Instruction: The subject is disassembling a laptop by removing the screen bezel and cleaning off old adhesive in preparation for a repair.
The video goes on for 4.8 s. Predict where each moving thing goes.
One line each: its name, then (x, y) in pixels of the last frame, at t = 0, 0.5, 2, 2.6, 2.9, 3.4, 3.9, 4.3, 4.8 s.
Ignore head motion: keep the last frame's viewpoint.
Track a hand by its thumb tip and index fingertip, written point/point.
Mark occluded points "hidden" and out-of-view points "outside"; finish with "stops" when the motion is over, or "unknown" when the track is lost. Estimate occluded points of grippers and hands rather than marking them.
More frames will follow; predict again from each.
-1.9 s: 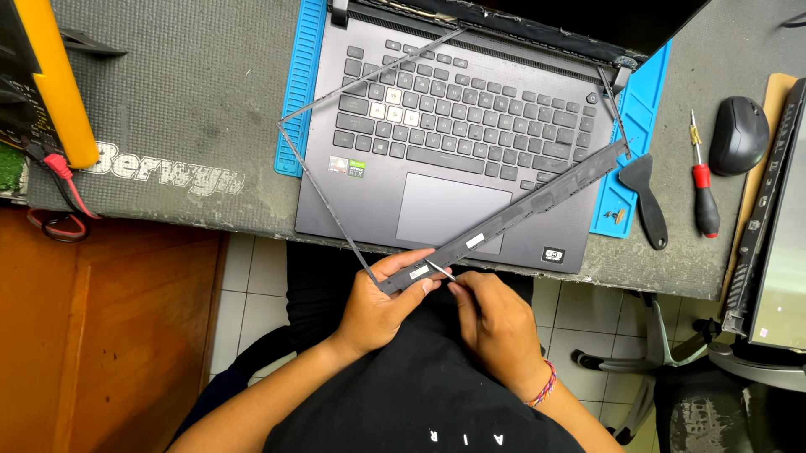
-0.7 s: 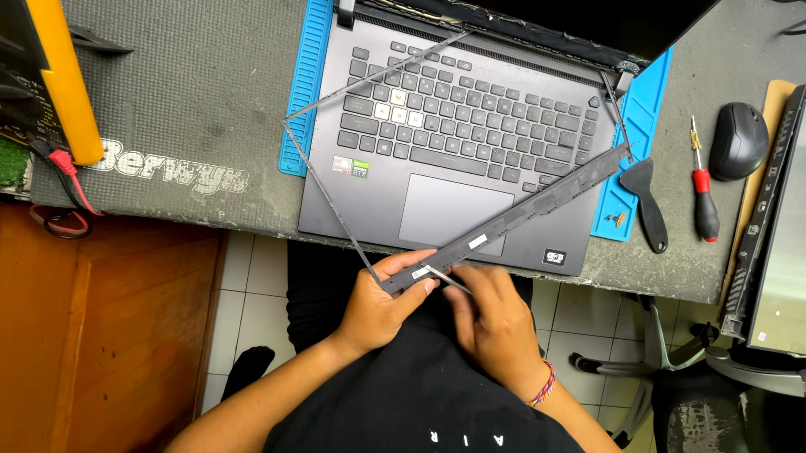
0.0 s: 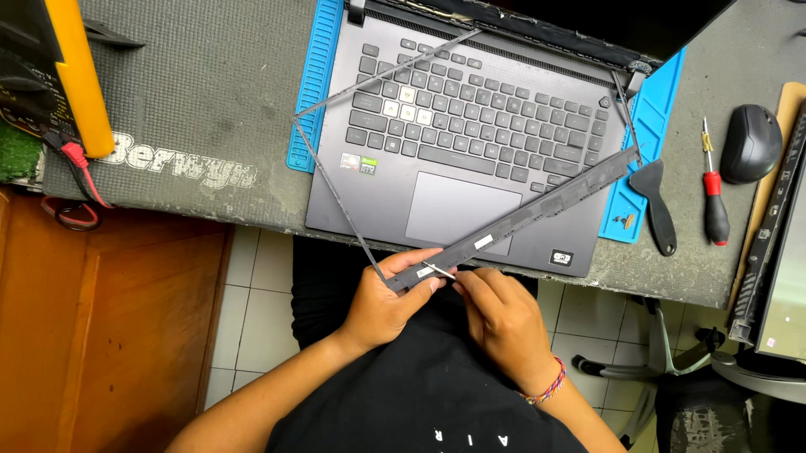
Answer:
metal tweezers: (446, 273) (436, 296) (424, 286) (423, 290) (420, 294) (444, 288) (516, 342) (712, 299) (728, 227)
left hand: (438, 282)/(443, 252) (439, 283)/(442, 252) (428, 291)/(442, 254) (427, 292)/(438, 256) (425, 296)/(439, 255) (408, 300)/(383, 266) (513, 336)/(498, 336) (566, 285)/(573, 284) (678, 226)/(702, 217)
right hand: (461, 285)/(457, 277) (447, 302)/(447, 294) (436, 293)/(443, 294) (434, 298)/(438, 298) (435, 303)/(436, 306) (455, 297)/(448, 294) (538, 347)/(535, 346) (722, 311)/(717, 312) (737, 229)/(738, 233)

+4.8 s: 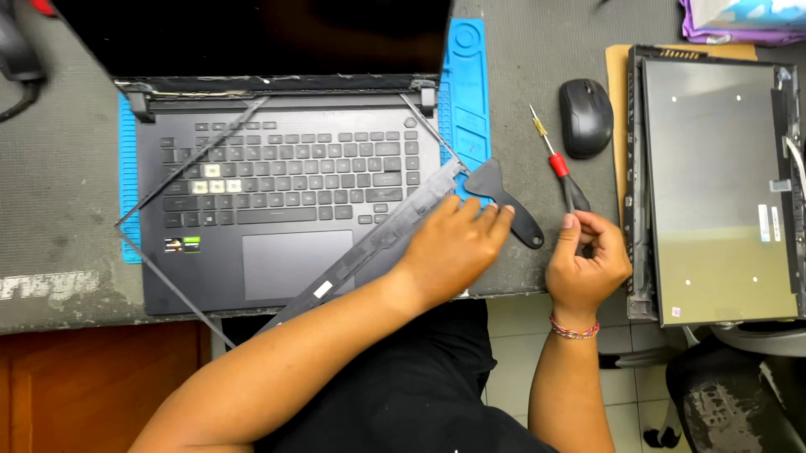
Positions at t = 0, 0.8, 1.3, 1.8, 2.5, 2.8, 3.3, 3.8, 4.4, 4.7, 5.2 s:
dark plastic screen bezel: (359, 255) (347, 260) (334, 317) (304, 291) (610, 173) (609, 181) (599, 195) (599, 203) stops
metal tweezers: (570, 209) (540, 215) stops
black plastic scraper: (504, 200) (504, 200) (504, 200) (504, 200) (504, 200) (504, 200) (504, 200) (505, 207) (542, 217) (554, 195) (608, 20)
gray gaming laptop: (287, 172) (287, 172) (287, 172) (287, 172) (287, 172) (287, 172) (287, 172) (286, 178) (272, 194) (258, 206) (261, 167)
left hand: (491, 227)/(509, 213) (208, 347)/(198, 331) (161, 375)/(160, 337) (97, 309)/(92, 272) (165, 249)/(159, 226) (142, 256)/(135, 237) (131, 261)/(122, 241) (413, 335)/(437, 302) (417, 347)/(407, 336) (385, 341)/(376, 354) (479, 14)/outside
right hand: (575, 210)/(577, 213) (439, 177)/(465, 126) (441, 246)/(442, 226) (465, 264)/(467, 250) (732, 292)/(737, 286) (730, 267)/(729, 259) (726, 272)/(756, 273) (522, 242)/(532, 221) (548, 228)/(551, 217) (542, 211)/(550, 212) (592, 40)/outside

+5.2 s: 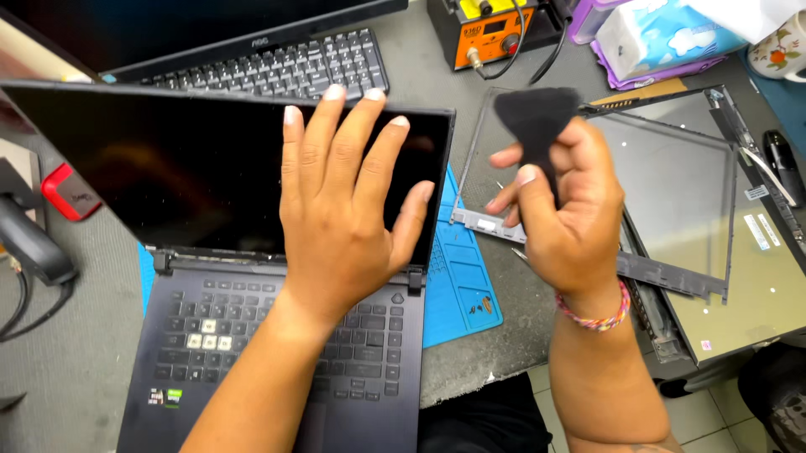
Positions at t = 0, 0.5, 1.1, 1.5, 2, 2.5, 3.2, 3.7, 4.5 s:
black plastic scraper: (536, 141) (486, 172) (484, 156) (485, 141) (471, 174) (547, 270) stops
gray gaming laptop: (277, 330) (294, 302) (305, 291) (303, 298) (312, 307) (279, 338) (249, 355) (254, 350) (288, 311)
left hand: (428, 177)/(401, 125) (427, 139)/(413, 111) (413, 115)/(411, 114) (405, 116)/(412, 112) (408, 120)/(414, 117) (292, 278)/(285, 247) (138, 334)/(135, 317) (133, 336)/(142, 322) (167, 357)/(170, 348)
right hand: (527, 164)/(528, 120) (476, 192)/(484, 146) (477, 169)/(459, 136) (485, 160)/(467, 123) (476, 195)/(460, 156) (549, 293)/(550, 258) (422, 389)/(436, 351) unknown

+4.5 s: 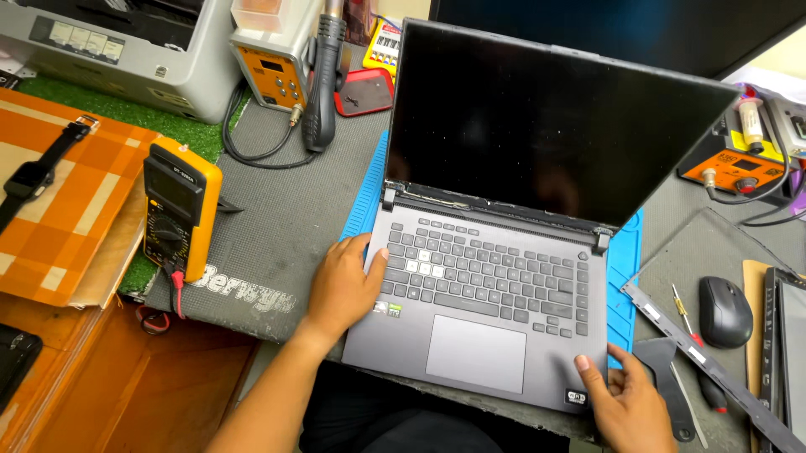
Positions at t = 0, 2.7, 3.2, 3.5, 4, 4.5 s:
gray gaming laptop: (485, 274) (478, 278) (478, 278) (478, 278) (478, 278) (473, 288)
green and white pry tool: hidden hidden hidden hidden (338, 187) (292, 195)
left hand: (381, 250)/(372, 245) outside/(294, 5) unknown

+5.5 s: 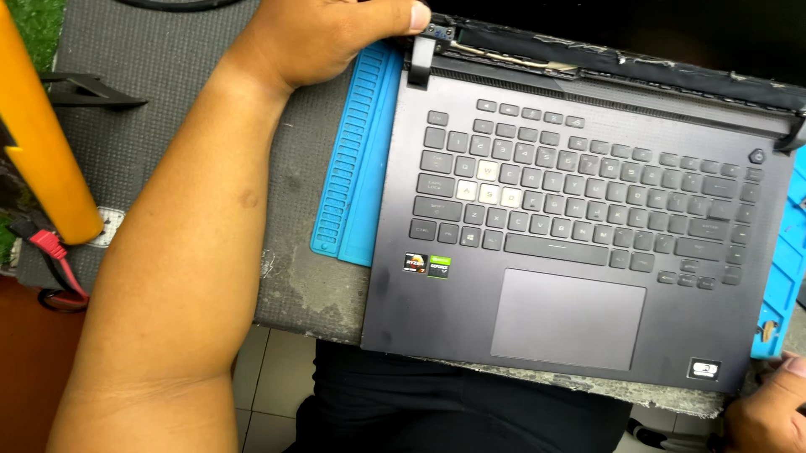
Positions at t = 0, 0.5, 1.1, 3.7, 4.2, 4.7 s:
gray gaming laptop: (582, 208) (579, 207) (550, 197) (340, 375) (344, 388) (348, 401)
left hand: (418, 11)/(371, 24) (411, 1)/(396, 25) outside/(400, 2) (232, 203)/(239, 194) unknown
right hand: (801, 364)/(765, 357) outside/(782, 362) (672, 376)/(757, 339) unknown

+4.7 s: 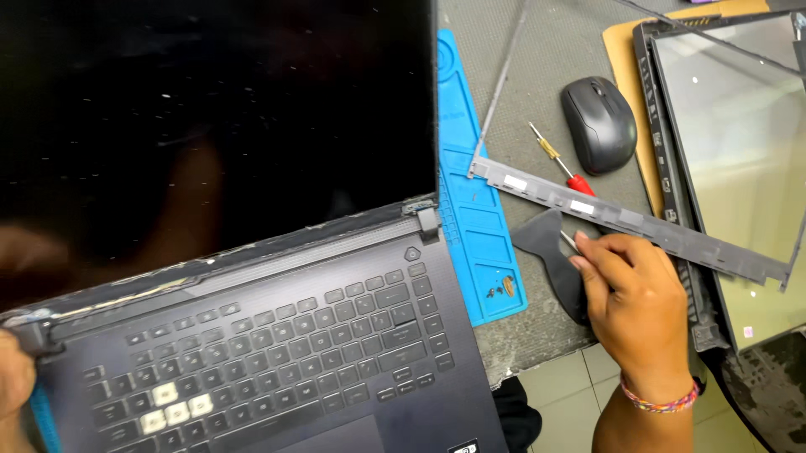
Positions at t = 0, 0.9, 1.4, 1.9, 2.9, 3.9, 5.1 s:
metal tweezers: (573, 244) (557, 435) (541, 406) (527, 186) (452, 195) (469, 178) (461, 179)
gray gaming laptop: (258, 359) (280, 365) (270, 289) (263, 324) (270, 336) stops
left hand: (22, 346)/(14, 330) (14, 222)/outside outside outside outside outside outside
right hand: (577, 257)/(578, 241) (521, 445)/(502, 417) (553, 431)/(497, 399) (515, 226)/(535, 185) (469, 230)/(465, 194) (519, 183)/(478, 181) (493, 181)/(475, 174)

